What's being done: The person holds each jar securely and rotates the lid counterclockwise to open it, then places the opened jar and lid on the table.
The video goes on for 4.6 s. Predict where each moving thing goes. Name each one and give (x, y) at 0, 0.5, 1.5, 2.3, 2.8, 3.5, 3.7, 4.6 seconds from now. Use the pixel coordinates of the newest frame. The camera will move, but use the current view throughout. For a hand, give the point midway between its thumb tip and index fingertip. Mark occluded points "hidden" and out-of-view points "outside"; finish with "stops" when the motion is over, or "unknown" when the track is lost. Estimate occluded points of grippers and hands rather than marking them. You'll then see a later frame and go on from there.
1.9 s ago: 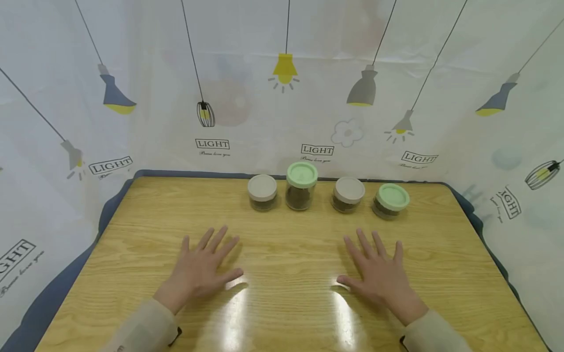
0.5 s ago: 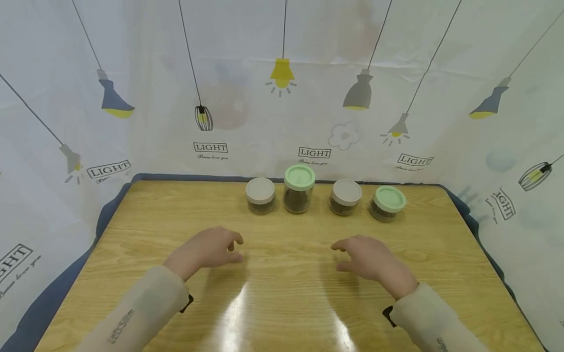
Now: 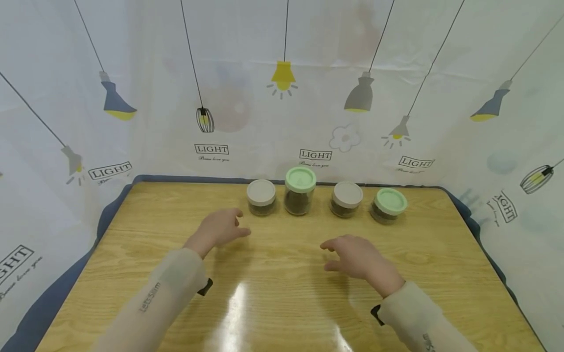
short glass jar of coffee beans: (262, 204) (262, 204) (261, 202) (262, 202) (260, 207) (263, 227) (264, 231) (273, 252)
gray screw lid: (261, 192) (261, 192) (261, 191) (261, 192) (261, 196) (264, 215) (264, 220) (274, 241)
left hand: (249, 221) (253, 206) (264, 198) (265, 198) (264, 205) (268, 222) (268, 226) (277, 244)

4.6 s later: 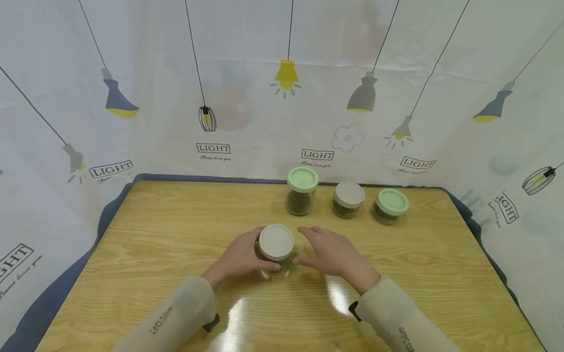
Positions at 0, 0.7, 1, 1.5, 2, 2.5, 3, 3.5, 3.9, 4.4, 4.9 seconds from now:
short glass jar of coffee beans: (275, 251) (275, 254) (276, 255) (275, 255) (276, 254) (277, 255) stops
gray screw lid: (277, 241) (279, 243) (280, 244) (279, 245) (279, 243) (279, 244) (279, 248) (278, 255) (279, 250) stops
left hand: (279, 243) (282, 246) (283, 246) (282, 247) (286, 249) (286, 252) (284, 253) (282, 257) (284, 252) (281, 248) (282, 253)
right hand: (297, 241) (280, 238) (273, 241) (272, 242) (272, 239) (273, 241) (273, 247) (270, 255) (276, 238) (274, 246) (273, 249)

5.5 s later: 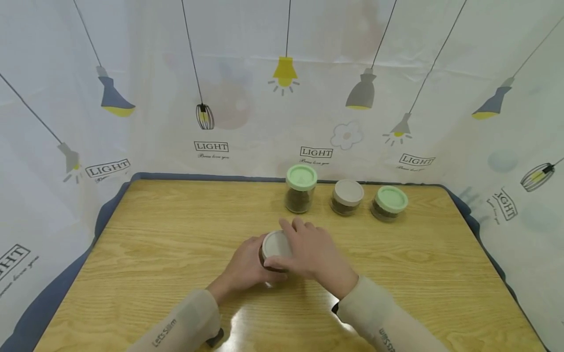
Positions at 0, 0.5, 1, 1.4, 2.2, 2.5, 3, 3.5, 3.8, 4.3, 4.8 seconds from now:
right hand: (275, 238) (274, 245) (272, 250) (275, 232) (273, 253) (273, 246) (275, 245) (276, 253) (278, 241) (277, 248) (272, 246)

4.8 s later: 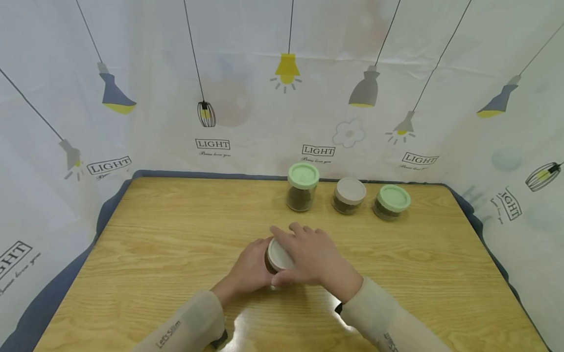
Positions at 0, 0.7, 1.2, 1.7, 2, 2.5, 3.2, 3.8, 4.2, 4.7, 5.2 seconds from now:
short glass jar of coffee beans: (281, 260) (283, 257) (281, 258) (280, 258) (282, 257) (280, 259) (273, 253) (267, 245) (258, 234) (250, 227) (246, 225)
gray screw lid: (284, 252) (285, 248) (284, 251) (283, 250) (285, 248) (283, 251) (285, 246) (294, 254) (293, 265) (284, 283) (258, 290)
left hand: (289, 253) (288, 252) (287, 255) (288, 251) (287, 252) (286, 254) (282, 248) (274, 242) (263, 232) (256, 225) (253, 223)
right hand: (273, 245) (276, 245) (277, 248) (274, 244) (276, 247) (274, 249) (278, 241) (288, 246) (287, 258) (278, 275) (255, 281)

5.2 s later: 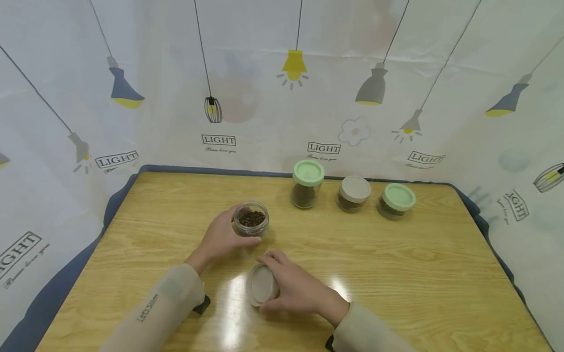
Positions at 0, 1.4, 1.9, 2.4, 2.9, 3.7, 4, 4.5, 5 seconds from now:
short glass jar of coffee beans: (250, 221) (241, 217) (242, 225) (242, 229) stops
gray screw lid: (262, 286) (237, 279) (244, 276) stops
left hand: (257, 219) (248, 216) (249, 224) (249, 228) (249, 229) (246, 228) (239, 226) (237, 217) (263, 210)
right hand: (259, 277) (247, 269) (285, 257) (294, 260) (297, 263) (300, 264) (304, 262) (313, 256) (321, 252)

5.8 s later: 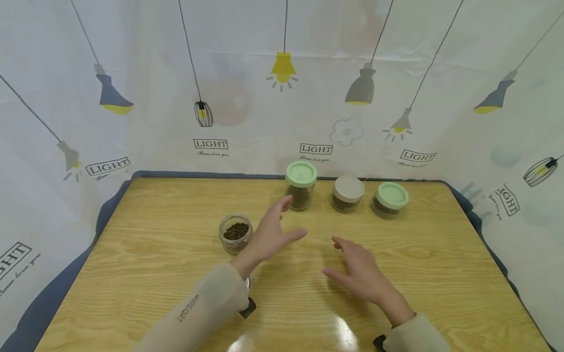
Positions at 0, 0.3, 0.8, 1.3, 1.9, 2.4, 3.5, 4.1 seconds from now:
tall jar with green lid: (300, 186) (300, 186) (300, 186) (300, 185) (300, 185) (299, 185) (308, 207) (305, 233)
left hand: (299, 210) (297, 202) (299, 193) (299, 186) (302, 184) (302, 185) (308, 208) (304, 230)
right hand: (326, 249) (331, 247) (329, 245) (330, 245) (331, 246) (331, 246) (335, 242) (335, 233)

